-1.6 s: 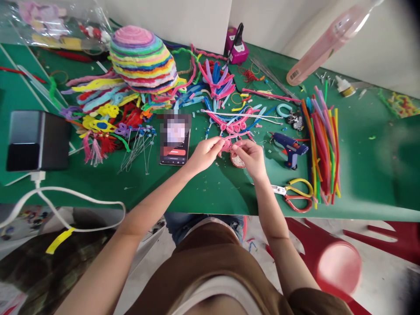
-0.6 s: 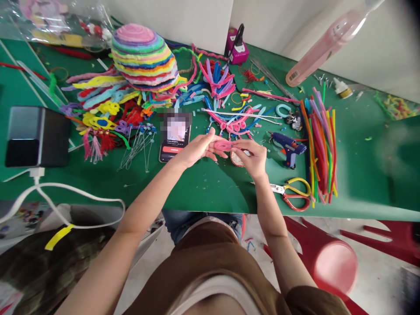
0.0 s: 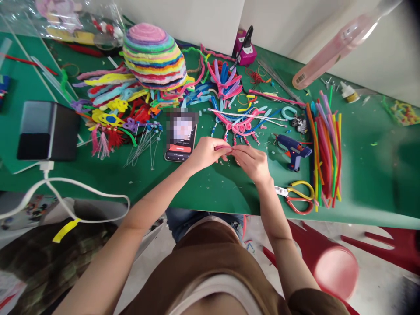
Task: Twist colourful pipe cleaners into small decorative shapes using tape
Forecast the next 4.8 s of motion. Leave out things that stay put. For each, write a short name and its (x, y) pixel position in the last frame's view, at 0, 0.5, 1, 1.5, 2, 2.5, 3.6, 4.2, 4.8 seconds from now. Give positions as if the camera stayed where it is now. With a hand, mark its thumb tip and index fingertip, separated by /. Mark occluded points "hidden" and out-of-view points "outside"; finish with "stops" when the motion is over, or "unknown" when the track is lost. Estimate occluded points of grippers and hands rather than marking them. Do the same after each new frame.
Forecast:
coiled pink pipe cleaner: (225, 149) (224, 156) (229, 155) (234, 157) (231, 158) (235, 158) (234, 152) (231, 152) (236, 151)
left hand: (236, 149)/(234, 152) (236, 162)/(229, 166) (236, 159)/(234, 163) (230, 156)/(237, 158) (234, 161)/(233, 163) (241, 158)/(235, 161) (236, 147)/(233, 151) (235, 143)/(231, 152) (239, 144)/(239, 152)
right hand: (235, 156)/(227, 155) (233, 163)/(227, 164) (239, 158)/(237, 163) (234, 157)/(243, 162) (242, 167)/(232, 167) (240, 159)/(237, 163) (242, 150)/(241, 157) (233, 155)/(233, 158) (239, 152)/(238, 158)

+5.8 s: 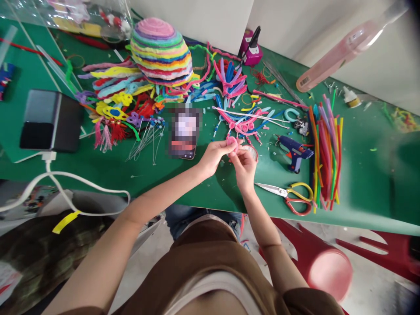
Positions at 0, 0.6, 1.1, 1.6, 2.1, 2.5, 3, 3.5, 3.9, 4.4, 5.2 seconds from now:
coiled pink pipe cleaner: (232, 144) (236, 146) (234, 147) (230, 149) (233, 157) (232, 157) (235, 152) (227, 142) (223, 141) (227, 147) (242, 156)
blue pipe cleaner: hidden hidden hidden hidden (262, 120) (282, 106) (262, 156) (242, 153) (241, 154) (242, 164) (258, 160)
left hand: (241, 144)/(238, 153) (242, 142)/(237, 146) (241, 146)/(236, 148) (238, 151)/(237, 143) (233, 168)/(240, 154) (233, 167)/(240, 155) (241, 156)/(234, 146) (241, 150)/(229, 142) (237, 148)/(225, 141) (237, 155)/(233, 144) (239, 157)/(242, 159)
right hand: (233, 152)/(232, 155) (234, 153)/(230, 156) (231, 154)/(226, 160) (256, 132)/(249, 130) (256, 124)/(251, 124) (289, 101)/(276, 95) (246, 156)/(247, 154) (235, 156)/(235, 153) (237, 155)/(233, 151) (240, 154)/(234, 153) (244, 155)/(244, 158)

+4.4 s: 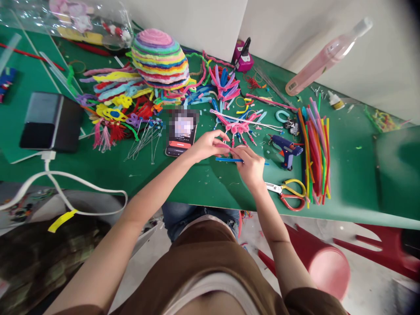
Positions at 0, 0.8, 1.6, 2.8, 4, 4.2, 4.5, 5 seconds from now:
coiled pink pipe cleaner: (223, 145) (237, 153) (231, 158) (232, 154) (232, 156) (232, 154) (230, 150) (236, 147)
blue pipe cleaner: (238, 161) (252, 156) (247, 170) (251, 162) (248, 168) (250, 169) (240, 165) (238, 164)
left hand: (232, 152)/(228, 143) (234, 154)/(237, 156) (236, 166)/(229, 156) (237, 162)/(230, 148) (239, 165)/(235, 155) (241, 162)/(235, 152) (239, 155)/(229, 145) (241, 152)/(233, 146)
right hand: (235, 152)/(229, 151) (238, 152)/(239, 155) (238, 163)/(235, 165) (238, 162)/(241, 165) (236, 167)/(233, 170) (237, 167)/(235, 171) (238, 166)/(236, 170) (232, 162)/(232, 166)

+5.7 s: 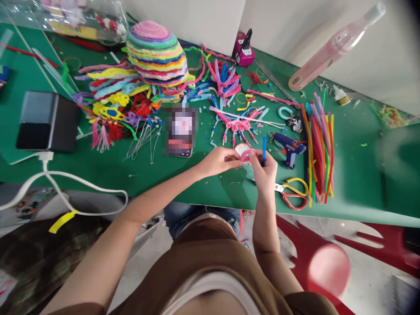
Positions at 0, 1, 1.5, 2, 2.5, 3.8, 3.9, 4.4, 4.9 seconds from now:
coiled pink pipe cleaner: (246, 156) (234, 160) (237, 168) (232, 171) (256, 160) (258, 161) (258, 161) (224, 150) (180, 136)
blue pipe cleaner: (264, 156) (250, 155) (253, 163) (245, 165) (262, 153) (273, 161) stops
left hand: (246, 165)/(243, 162) (234, 163)/(232, 162) (184, 137)/(182, 125) (225, 169)/(227, 165) (192, 155)/(196, 153) (233, 165)/(236, 163) (245, 165)/(247, 161) (260, 164)/(266, 161) (179, 137)/(181, 128)
right hand: (250, 152)/(248, 157) (238, 155)/(233, 156) (242, 163)/(238, 164) (235, 167)/(233, 167) (261, 155)/(259, 153) (322, 157)/(320, 156) (324, 158)/(320, 156) (318, 158)/(319, 155) (328, 156)/(329, 153)

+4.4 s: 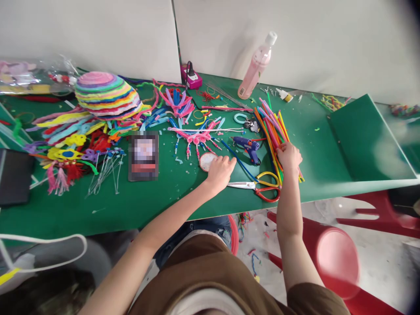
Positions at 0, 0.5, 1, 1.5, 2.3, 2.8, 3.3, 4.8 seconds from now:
coiled pink pipe cleaner: (185, 162) (135, 159) (23, 192) hidden hidden hidden hidden hidden
long pink pipe cleaner: hidden hidden hidden (277, 124) (181, 147) (192, 164) (204, 148) (204, 146)
left hand: (227, 167)/(233, 162) (136, 160)/(139, 152) (40, 193)/(43, 184) (115, 225)/(121, 222) (173, 128)/(179, 135) (191, 141)/(198, 144) (203, 149)/(206, 162) (197, 144)/(200, 156)
right hand: (279, 149)/(280, 146) (285, 146)/(286, 143) (278, 148)/(280, 148) (286, 136)/(284, 136) (216, 165)/(218, 163) (209, 129)/(209, 131) (207, 133)/(207, 136) (207, 135)/(208, 145)

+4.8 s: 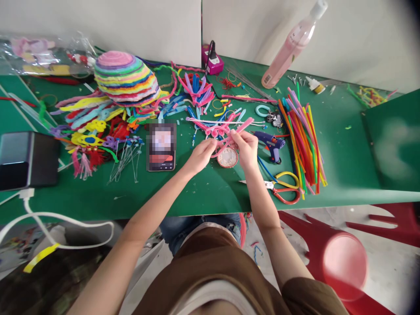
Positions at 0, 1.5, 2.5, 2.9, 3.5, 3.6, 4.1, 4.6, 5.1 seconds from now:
long pink pipe cleaner: (226, 142) (229, 133) (232, 134) (233, 134) (233, 135) (233, 135) (239, 132) (241, 133) (238, 133)
left hand: (220, 140)/(219, 151) (216, 144)/(204, 148) (217, 146)/(218, 145) (216, 149)/(217, 146) (213, 145)/(215, 146) (213, 145)/(215, 146) (217, 144)/(217, 146) (214, 141)/(217, 140) (214, 146)/(214, 150)
right hand: (231, 130)/(229, 141) (211, 145)/(213, 148) (216, 142)/(217, 147) (217, 139)/(220, 147) (217, 141)/(220, 148) (219, 142)/(221, 147) (219, 145)/(219, 147) (219, 141)/(220, 145) (217, 145)/(224, 152)

